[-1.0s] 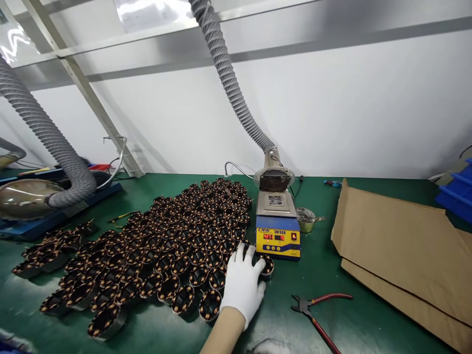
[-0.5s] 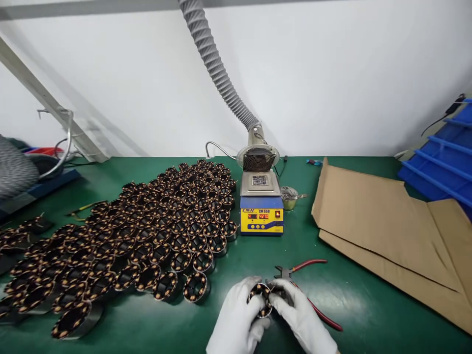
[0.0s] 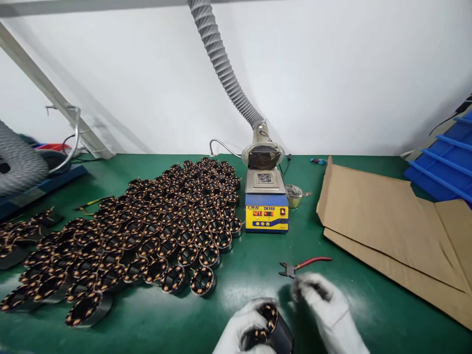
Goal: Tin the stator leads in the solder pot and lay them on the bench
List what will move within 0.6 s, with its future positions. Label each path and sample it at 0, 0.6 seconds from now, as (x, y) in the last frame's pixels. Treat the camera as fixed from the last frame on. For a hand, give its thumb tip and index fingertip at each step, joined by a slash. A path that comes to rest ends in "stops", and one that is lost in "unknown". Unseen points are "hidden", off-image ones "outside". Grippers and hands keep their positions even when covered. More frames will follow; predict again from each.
copper-wound ring stator: (271, 329) (270, 313)
left hand: (272, 353)/(269, 334) (281, 325)/(286, 297)
right hand: (298, 286)/(294, 282) (282, 303)/(269, 302)

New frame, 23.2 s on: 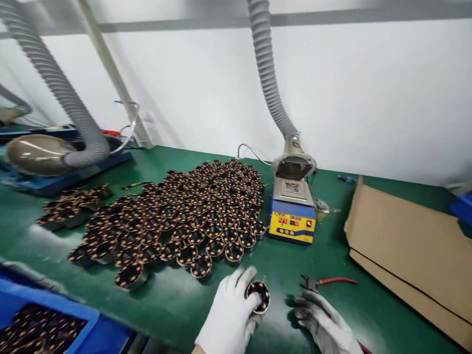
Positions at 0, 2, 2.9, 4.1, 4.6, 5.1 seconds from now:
copper-wound ring stator: (257, 297) (290, 321) (292, 322) (289, 318) (279, 317) (277, 317)
left hand: (250, 312)/(260, 299) outside/(296, 304) (293, 301)/(295, 297) (285, 289)/(286, 290) (281, 280)/(281, 281) (274, 281)/(277, 283)
right hand: (314, 305)/(304, 294) (297, 307)/(280, 303) (297, 312)/(286, 301) (296, 314)/(278, 300) (265, 315)/(272, 314) (263, 318)/(274, 313)

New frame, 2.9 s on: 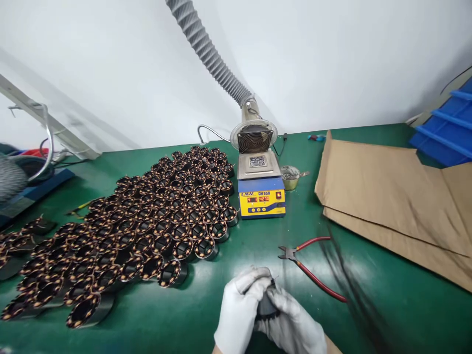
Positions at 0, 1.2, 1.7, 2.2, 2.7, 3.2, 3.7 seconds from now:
copper-wound ring stator: (267, 303) (263, 300) (258, 299) stops
left hand: (267, 281)/(270, 276) (258, 272)/(260, 272) (253, 264)/(256, 263) (246, 268)/(251, 268) (256, 275)/(251, 274) (262, 278)/(261, 269) (254, 276)/(256, 269)
right hand: (271, 291)/(261, 283) (268, 296)/(253, 284) (246, 299)/(253, 296) (245, 303)/(254, 295) (246, 302)/(256, 301) (246, 301)/(254, 298) (248, 304)/(260, 305)

